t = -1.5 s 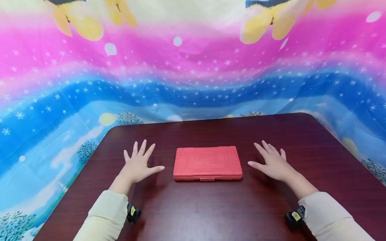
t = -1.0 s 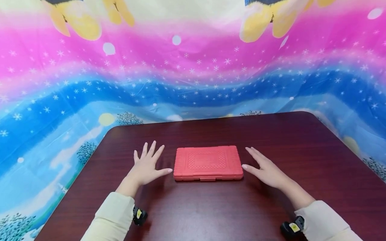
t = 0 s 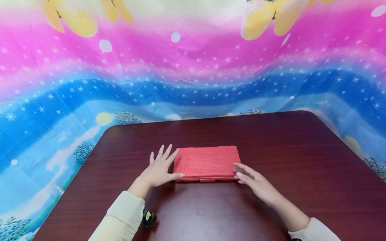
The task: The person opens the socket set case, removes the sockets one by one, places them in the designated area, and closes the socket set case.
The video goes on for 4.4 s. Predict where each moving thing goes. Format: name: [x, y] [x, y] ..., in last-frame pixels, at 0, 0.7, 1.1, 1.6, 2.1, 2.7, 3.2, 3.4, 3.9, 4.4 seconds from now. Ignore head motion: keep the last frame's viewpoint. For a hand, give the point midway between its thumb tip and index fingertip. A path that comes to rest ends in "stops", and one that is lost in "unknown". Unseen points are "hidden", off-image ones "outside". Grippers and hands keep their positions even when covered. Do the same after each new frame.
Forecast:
right hand: [237, 169] [223, 182] [219, 182] [218, 182] [217, 182] [218, 179] [218, 174] [215, 173] [213, 175] [213, 177]

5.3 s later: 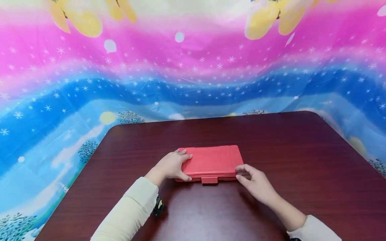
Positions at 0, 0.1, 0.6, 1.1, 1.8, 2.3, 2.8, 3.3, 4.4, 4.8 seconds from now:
left hand: [194, 167] [194, 167] [194, 167] [190, 166] [179, 161] [174, 168] [180, 177] [184, 179] unknown
right hand: [236, 174] [238, 172] [240, 167] [240, 167] [238, 162] [237, 156] [236, 146] [235, 137] [236, 129] [236, 137]

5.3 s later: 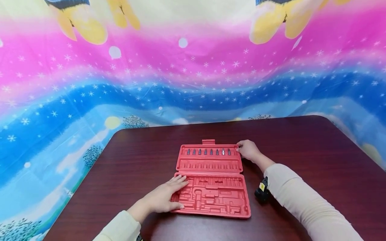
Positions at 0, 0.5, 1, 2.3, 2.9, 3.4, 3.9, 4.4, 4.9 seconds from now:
right hand: [238, 148] [240, 147] [235, 146] [230, 147] [230, 149] [231, 150] [231, 149] [231, 146] [238, 146]

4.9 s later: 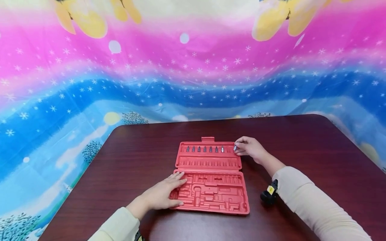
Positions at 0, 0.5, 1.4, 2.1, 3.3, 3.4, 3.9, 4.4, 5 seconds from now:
small metal bit socket: [235, 148] [244, 150] [257, 154] [260, 161] stops
right hand: [238, 144] [246, 145] [259, 149] [261, 157] [260, 157] [260, 157] [260, 158] [262, 156] [252, 150]

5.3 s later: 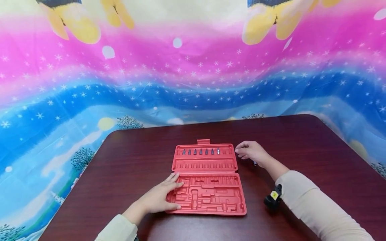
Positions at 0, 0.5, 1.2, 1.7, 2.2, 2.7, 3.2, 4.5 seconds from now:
small metal bit socket: [218, 151] [218, 151] [218, 151] [218, 151] [218, 151] [219, 151] [222, 147] [256, 146]
right hand: [238, 150] [227, 149] [220, 147] [219, 148] [220, 149] [221, 147] [224, 144] [257, 142]

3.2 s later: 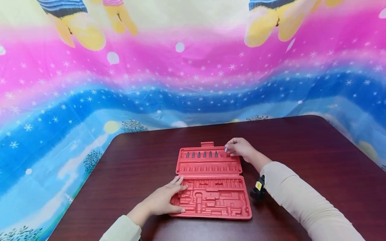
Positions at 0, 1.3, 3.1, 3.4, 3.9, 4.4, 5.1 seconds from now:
small metal bit socket: [226, 149] [260, 149] [266, 165] [266, 165] [266, 165] [265, 165] [260, 164]
right hand: [228, 146] [261, 145] [266, 162] stops

